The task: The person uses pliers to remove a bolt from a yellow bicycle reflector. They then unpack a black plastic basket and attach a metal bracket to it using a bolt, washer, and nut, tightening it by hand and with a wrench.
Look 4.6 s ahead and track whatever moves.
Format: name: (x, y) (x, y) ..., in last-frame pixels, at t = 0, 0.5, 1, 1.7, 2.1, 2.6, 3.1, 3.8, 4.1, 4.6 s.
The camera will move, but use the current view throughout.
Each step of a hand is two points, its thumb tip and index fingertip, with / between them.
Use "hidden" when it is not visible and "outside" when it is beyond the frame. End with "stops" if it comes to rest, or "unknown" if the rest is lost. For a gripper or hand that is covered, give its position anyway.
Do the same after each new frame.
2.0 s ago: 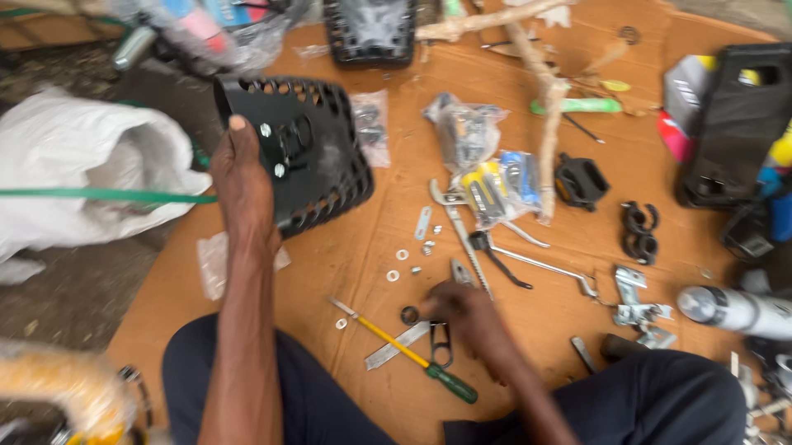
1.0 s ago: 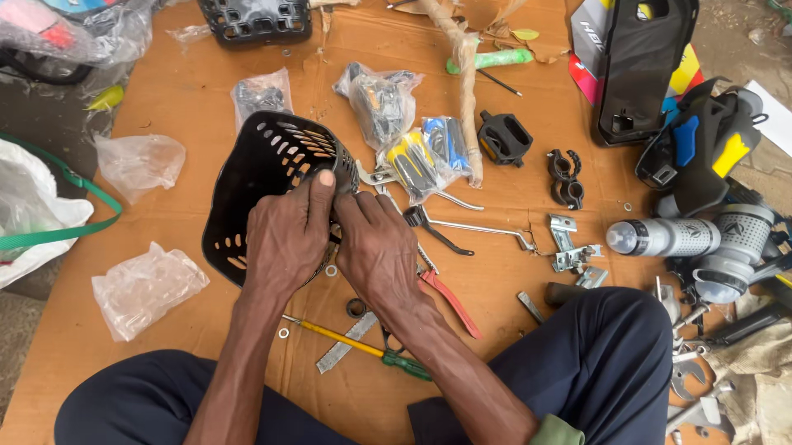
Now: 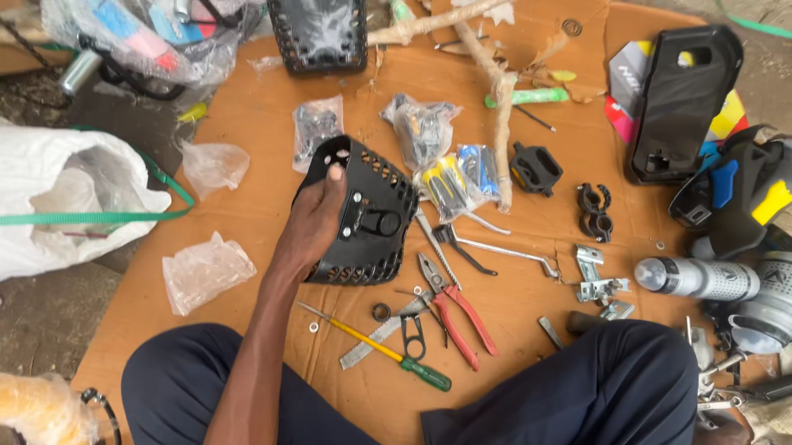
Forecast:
silver ring wrench: hidden hidden hidden hidden hidden (483, 165) (437, 124) (437, 235) (450, 145) (436, 234)
left hand: (337, 165)/(334, 208) (357, 178)/(342, 216) (349, 168)/(348, 206) (354, 183)/(340, 221) (375, 229)/(363, 230) (373, 235)/(371, 230) (374, 234)/(372, 229) (369, 229)/(370, 221) (367, 228)/(376, 215) (369, 227)/(369, 221)
right hand: (676, 366)/(684, 378) (672, 372)/(674, 374) (686, 420)/(683, 409) (700, 366)/(706, 371) (688, 319)/(692, 316) (425, 225)/(414, 223) (409, 212)/(402, 207) (407, 224)/(407, 238) (404, 216)/(407, 201) (406, 225)/(406, 233)

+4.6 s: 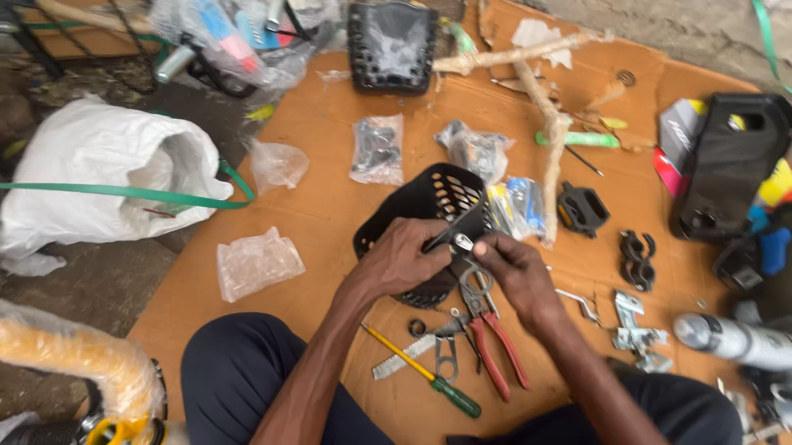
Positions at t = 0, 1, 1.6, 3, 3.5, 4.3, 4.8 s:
black perforated plastic basket: (427, 229) (426, 230) (438, 217) (444, 170) (451, 187) (437, 183) (440, 183)
silver ring wrench: (501, 266) (505, 260) (488, 275) (491, 283) (521, 266) (428, 302) (521, 234)
left hand: (444, 251)/(442, 245) (448, 249)/(450, 237) (437, 212)/(435, 211) (446, 218)/(445, 215) (448, 226)/(450, 223) (436, 225)/(434, 221) (443, 219)/(446, 216)
right hand: (472, 253)/(469, 261) (473, 243)/(472, 252) (462, 260)/(465, 259) (466, 243)/(461, 252) (484, 246)/(488, 252) (443, 271)/(429, 279) (482, 234)/(485, 235)

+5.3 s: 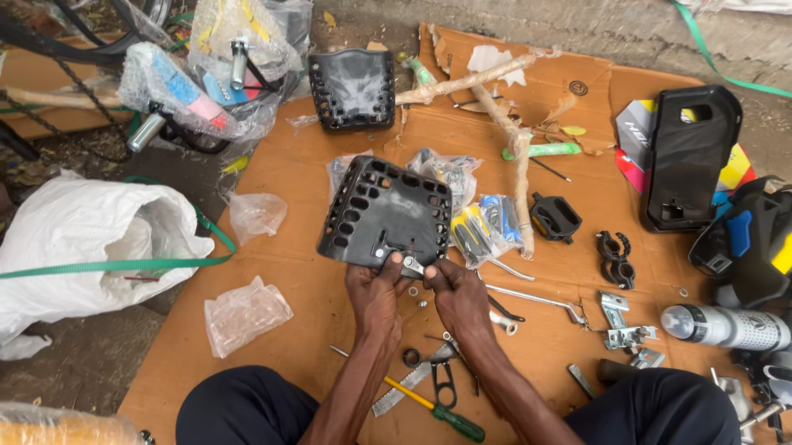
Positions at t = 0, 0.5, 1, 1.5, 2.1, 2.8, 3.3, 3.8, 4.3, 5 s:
black perforated plastic basket: (387, 216) (349, 214) (376, 265) (362, 250) (350, 241) (355, 238) (435, 177) (587, 91) (631, 119) (631, 119)
silver ring wrench: (460, 297) (468, 320) (499, 282) (501, 250) (484, 234) (449, 268) (458, 298) (435, 303) stops
left hand: (398, 254)/(386, 238) (397, 248)/(388, 236) (423, 307)/(412, 285) (399, 277)/(403, 270) (382, 286)/(391, 275) (384, 276)/(387, 271) (451, 267)/(443, 221) (381, 266)/(374, 219) (392, 264)/(383, 250) (423, 257)/(414, 246)
right hand: (430, 270)/(434, 287) (442, 308)/(436, 317) (465, 287)/(455, 265) (461, 276)/(447, 270) (439, 269)/(432, 261) (424, 276)/(431, 273) (467, 264)/(457, 282) (599, 124)/(588, 130) (556, 108)/(562, 114) (350, 93)/(373, 74)

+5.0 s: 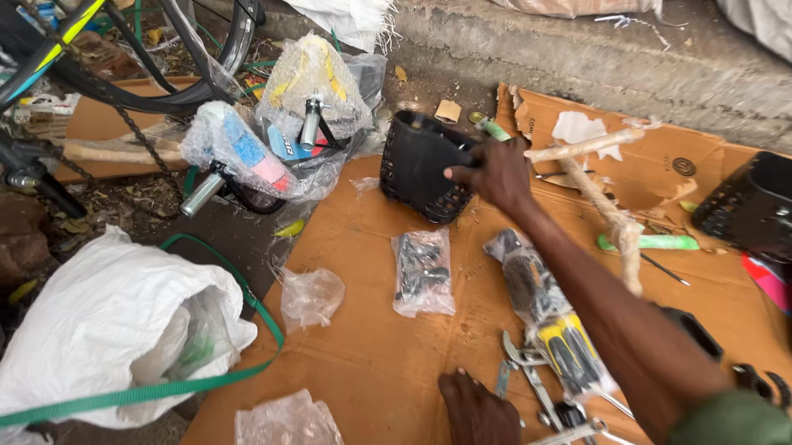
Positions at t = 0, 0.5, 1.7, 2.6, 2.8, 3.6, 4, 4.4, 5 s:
black perforated plastic basket: (427, 167) (362, 342) (449, 399) outside stops
clear plastic bag of black parts: (423, 271) (423, 271) (682, 416) stops
small silver bolt: hidden hidden hidden outside outside outside outside outside (557, 438)
left hand: (520, 398)/(507, 377) (372, 378)/(366, 353) (385, 364)/(359, 350) outside outside outside outside outside outside/(560, 440)
right hand: (441, 176)/(468, 152) outside/(469, 422) outside outside outside outside outside outside outside

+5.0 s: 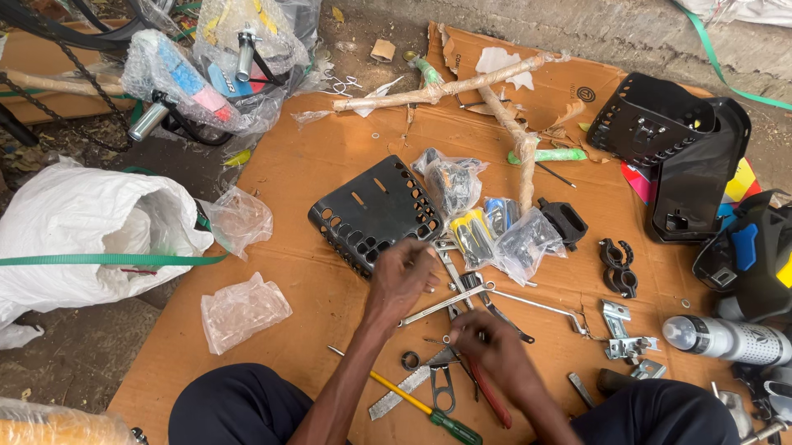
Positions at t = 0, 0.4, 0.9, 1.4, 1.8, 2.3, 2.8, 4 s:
black perforated plastic basket: (375, 214) (381, 218) (386, 224) (394, 248) (385, 241) (385, 241) (384, 253) (388, 252)
small flat silver plate with holes: (424, 266) (424, 266) (443, 258) (462, 251) (406, 260) (403, 253) hidden hidden
small silver bolt: (429, 250) (349, 199) (356, 212) (364, 226) (399, 247) (403, 250) hidden (371, 259)
left hand: (430, 253)/(433, 254) (344, 200)/(338, 194) (344, 216)/(343, 229) (365, 230)/(371, 228) (399, 243)/(409, 248) (404, 247)/(411, 239) (353, 248)/(361, 243) (353, 225)/(368, 230)
right hand: (455, 336)/(455, 331) (440, 367)/(442, 360) (429, 275)/(435, 275) (467, 270)/(470, 259) (412, 271)/(416, 261) (408, 266)/(412, 258) (352, 297)/(394, 245) (354, 299)/(393, 245)

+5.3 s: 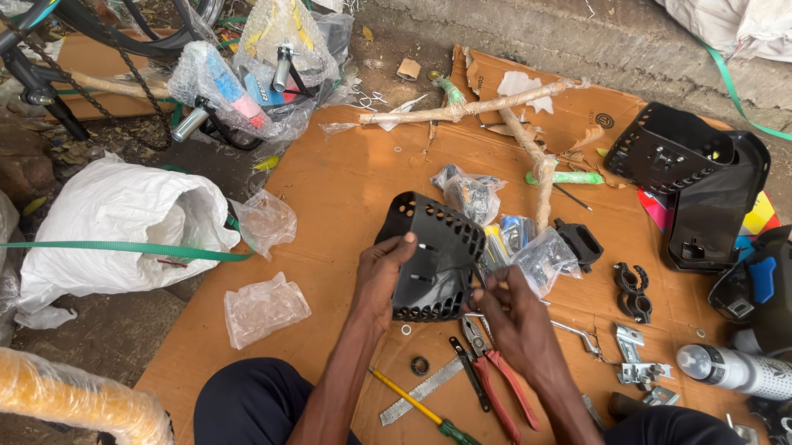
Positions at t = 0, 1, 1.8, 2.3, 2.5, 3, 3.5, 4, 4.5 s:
black perforated plastic basket: (431, 257) (404, 245) (404, 240) (405, 238) (403, 239) (403, 237) (403, 237) (405, 239) (412, 244)
black metal bracket with ring: (478, 274) (456, 276) (456, 269) (449, 266) (447, 269) hidden hidden hidden (432, 248)
small silver nut: hidden (508, 293) (461, 243) (446, 248) (443, 249) (446, 246) (444, 250) (429, 239) (414, 229)
left hand: (414, 236)/(426, 246) (431, 269)/(432, 255) (439, 266)/(443, 249) (438, 262)/(438, 249) (438, 262)/(439, 249) (438, 263)/(440, 249) (438, 264)/(440, 246) (437, 263)/(441, 247) (410, 251)/(421, 232)
right hand: (482, 293)/(484, 292) (519, 277)/(505, 272) (460, 251)/(460, 238) (449, 257)/(451, 244) (448, 258)/(451, 241) (450, 246)/(456, 255) (447, 260)/(452, 251) (453, 256)/(457, 248) (479, 243)/(473, 240)

